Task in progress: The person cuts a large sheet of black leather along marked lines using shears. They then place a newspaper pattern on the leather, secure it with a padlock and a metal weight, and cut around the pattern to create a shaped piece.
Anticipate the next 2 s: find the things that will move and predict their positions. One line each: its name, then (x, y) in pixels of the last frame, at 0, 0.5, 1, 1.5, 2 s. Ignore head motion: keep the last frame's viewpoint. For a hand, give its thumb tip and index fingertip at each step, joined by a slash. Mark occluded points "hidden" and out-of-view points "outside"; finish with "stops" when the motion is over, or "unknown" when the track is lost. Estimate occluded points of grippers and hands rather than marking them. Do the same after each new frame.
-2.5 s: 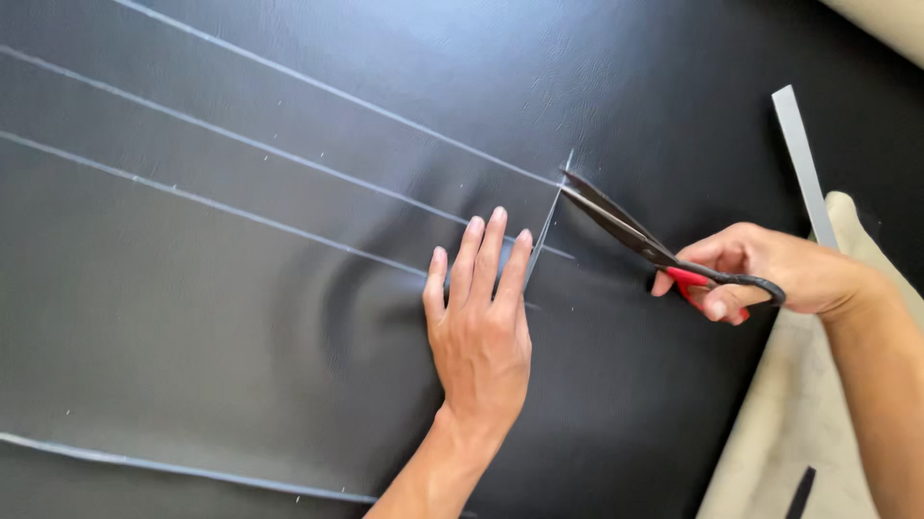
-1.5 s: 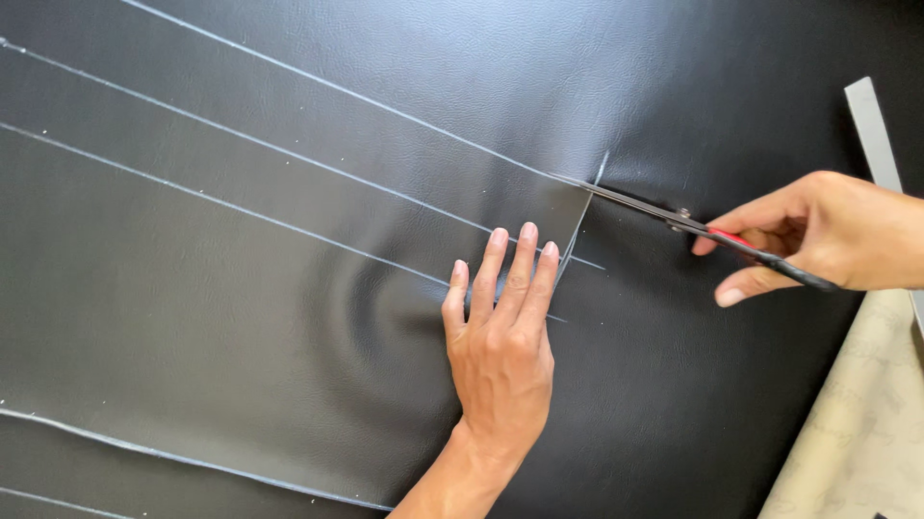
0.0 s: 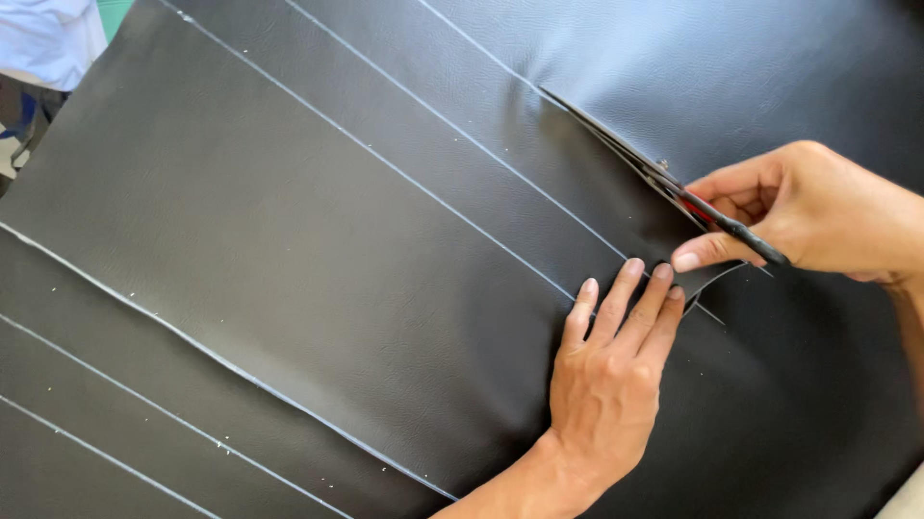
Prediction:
red and black handled shears: (664, 179) (595, 112) (535, 63) (489, 31) outside
black leather piece with parallel chalk lines: (332, 245) (346, 242) (357, 241) (364, 237) (367, 236)
left hand: (658, 347)/(674, 293) (666, 353)/(677, 292) (675, 352)/(679, 298) (680, 349)/(682, 300) (683, 349)/(680, 303)
right hand: (668, 260)/(679, 222) (603, 202)/(619, 163) (535, 156)/(558, 120) (501, 121)/(550, 102) (445, 71)/(492, 51)

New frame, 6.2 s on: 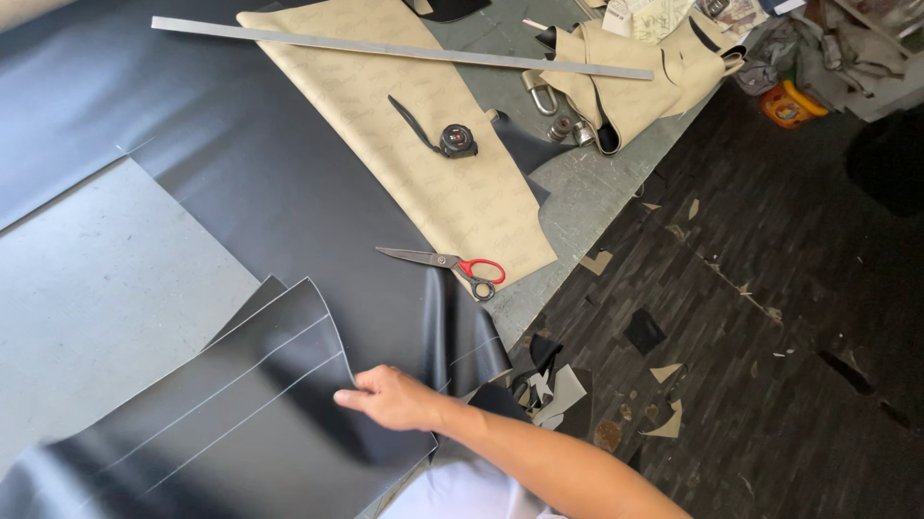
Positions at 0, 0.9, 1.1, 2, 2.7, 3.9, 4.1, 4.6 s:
red and black handled shears: (450, 262) (392, 299) (387, 303) (429, 275) (517, 234) (557, 144) stops
black leather piece with parallel chalk lines: (231, 418) (643, 339) (646, 285) hidden hidden hidden hidden hidden
long metal ruler: (404, 50) (404, 50) (404, 50) (404, 50) (430, 63) outside outside outside
wide black leather panel with beige backing: (419, 137) (419, 137) (419, 137) (419, 137) (419, 137) (420, 150) (410, 150) (408, 156)
left hand: (222, 481)/(161, 474) (405, 298)/(359, 293) (403, 298)/(357, 302) (449, 271)/(407, 279) (534, 242)/(501, 228) (528, 188)/(504, 175) (517, 197)/(499, 183) (505, 202)/(486, 188)
right hand: (335, 396)/(378, 405) (667, 328)/(666, 326) (684, 260)/(683, 260) (557, 222)/(547, 228) (548, 81)/(547, 54) (634, 92)/(641, 61) (554, 94)/(549, 63) (446, 141)/(428, 112)

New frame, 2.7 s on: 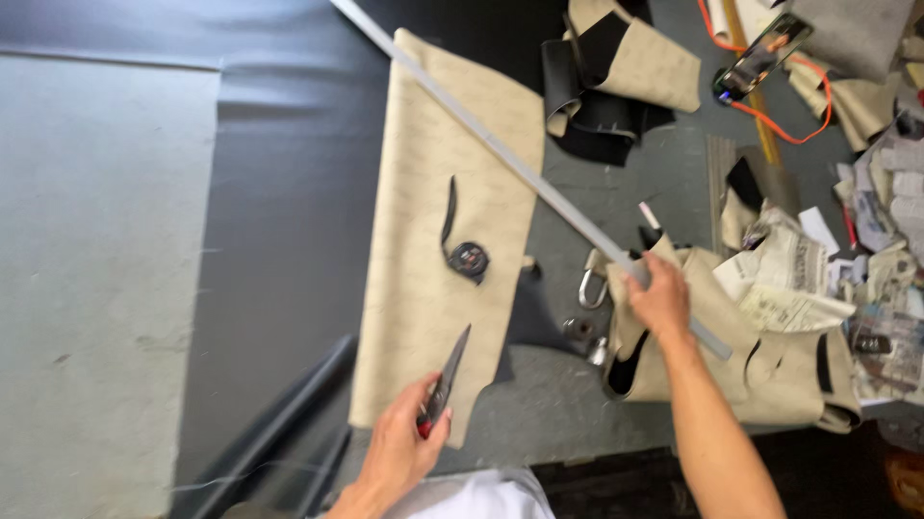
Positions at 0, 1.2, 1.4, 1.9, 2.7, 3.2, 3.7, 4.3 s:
red and black handled shears: (440, 389) (565, 341) stops
long metal ruler: (527, 176) (705, 196) (704, 233) (704, 233) (704, 233) (704, 233) (704, 233) (704, 263)
black tape measure: (466, 259) (466, 259) (466, 259) (485, 243) (594, 232) stops
wide black leather panel with beige backing: (450, 231) (447, 240) (442, 232) (443, 235) (336, 236) (354, 290) (358, 317) (361, 295)
left hand: (447, 413)/(436, 370) (502, 354)/(486, 325) (489, 352)/(481, 326) (483, 344)/(475, 318) (209, 369)/(200, 380) (186, 431)/(141, 387) (231, 424)/(234, 411) (432, 390)/(424, 362)
right hand: (623, 273)/(642, 250) (704, 352)/(733, 331) (607, 292)/(625, 261) (471, 251)/(476, 216) (492, 310)/(511, 289) (545, 341)/(564, 283) (529, 382)/(522, 381) (707, 416)/(732, 393)

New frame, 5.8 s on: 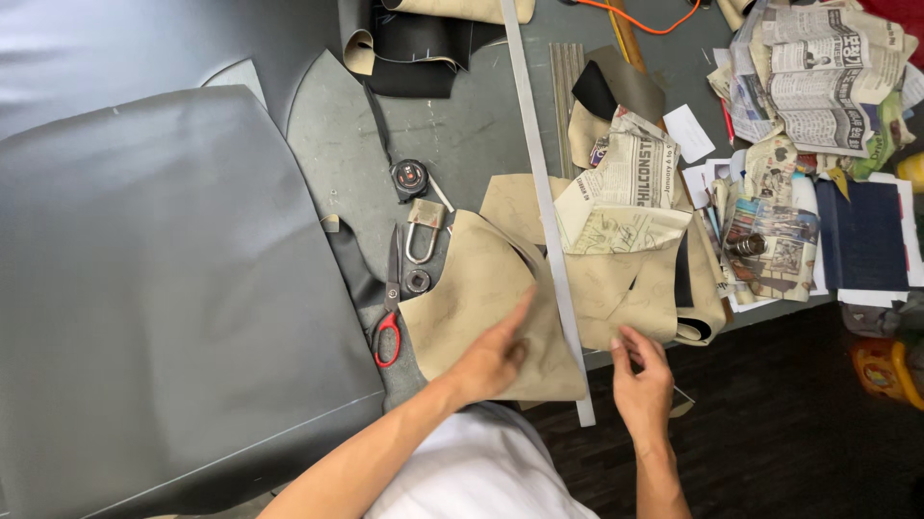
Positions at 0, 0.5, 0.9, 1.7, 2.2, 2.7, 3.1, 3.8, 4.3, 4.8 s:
wide black leather panel with beige backing: (173, 296) (173, 296) (173, 296) (173, 296) (173, 296) (173, 296) (173, 296) (77, 374) (61, 364) (113, 237)
stack of curved beige leather pieces: (484, 303) (484, 305) (486, 322) (475, 304) (518, 159) (155, 276) (183, 309) stops
shiny metal socket weight: (424, 319) (424, 319) (424, 319) (424, 319) (424, 319) (424, 319) (449, 316) (490, 312) (484, 308) (450, 314)
left hand: (523, 349)/(530, 293) (568, 401)/(576, 357) (551, 343)/(538, 338) (568, 370)/(592, 349) unknown
right hand: (615, 340)/(623, 324) (591, 345)/(580, 313) (608, 358)/(579, 381) (564, 404)/(637, 360) (458, 257)/(460, 173) (231, 358)/(249, 328) (387, 368)/(397, 342) (507, 293)/(500, 274) (497, 305)/(484, 287) (442, 290)/(439, 267)

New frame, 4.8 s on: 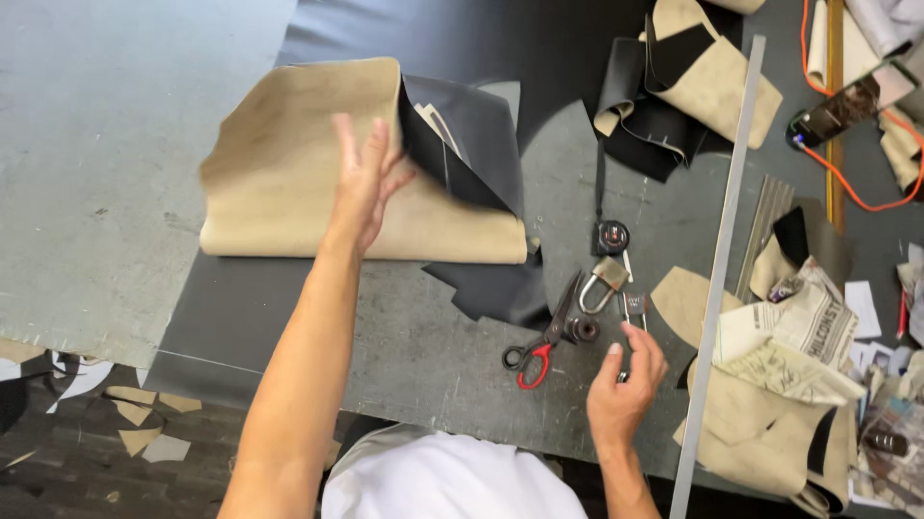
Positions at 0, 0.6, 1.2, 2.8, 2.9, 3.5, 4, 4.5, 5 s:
wide black leather panel with beige backing: (346, 173) (339, 161) (442, 168) outside outside hidden outside hidden hidden
stack of curved beige leather pieces: (436, 127) (332, 73) (490, 113) hidden hidden hidden hidden hidden hidden
left hand: (383, 145)/(351, 127) (289, 211)/(276, 207) (425, 204)/(405, 192) outside outside unknown
right hand: (613, 349)/(622, 328) (347, 258)/(347, 200) (438, 225)/(426, 209) outside outside unknown

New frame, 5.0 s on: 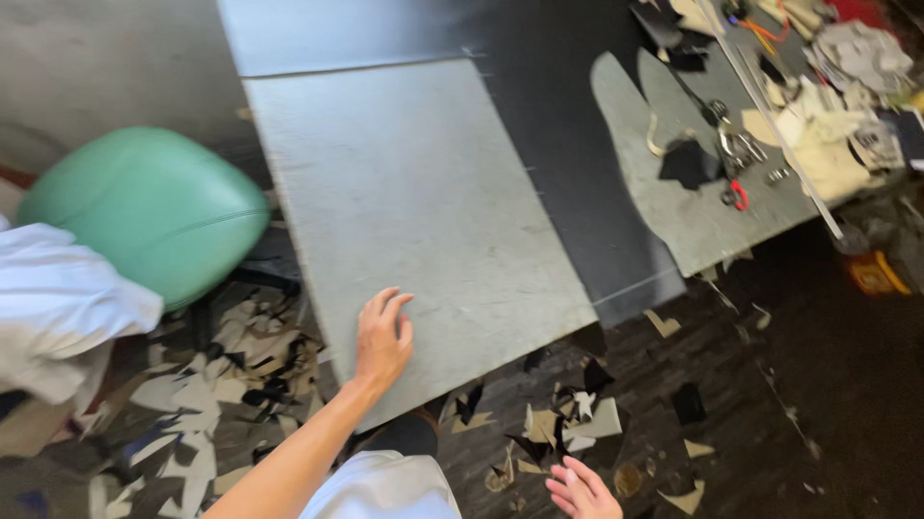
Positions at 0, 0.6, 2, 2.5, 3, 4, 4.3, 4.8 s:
newspaper pattern with photo print: hidden hidden (810, 86) (803, 99) (822, 54) (737, 167) (705, 176) (687, 172)
left hand: (403, 318)/(406, 296) (601, 259)/(608, 239) (608, 263)/(596, 250) unknown
right hand: (568, 464)/(564, 453) (681, 291)/(665, 294) (807, 87)/(815, 75) (807, 93)/(808, 98) (840, 50)/(853, 36) (752, 135)/(745, 134) (745, 150)/(738, 145) (727, 133)/(727, 113)

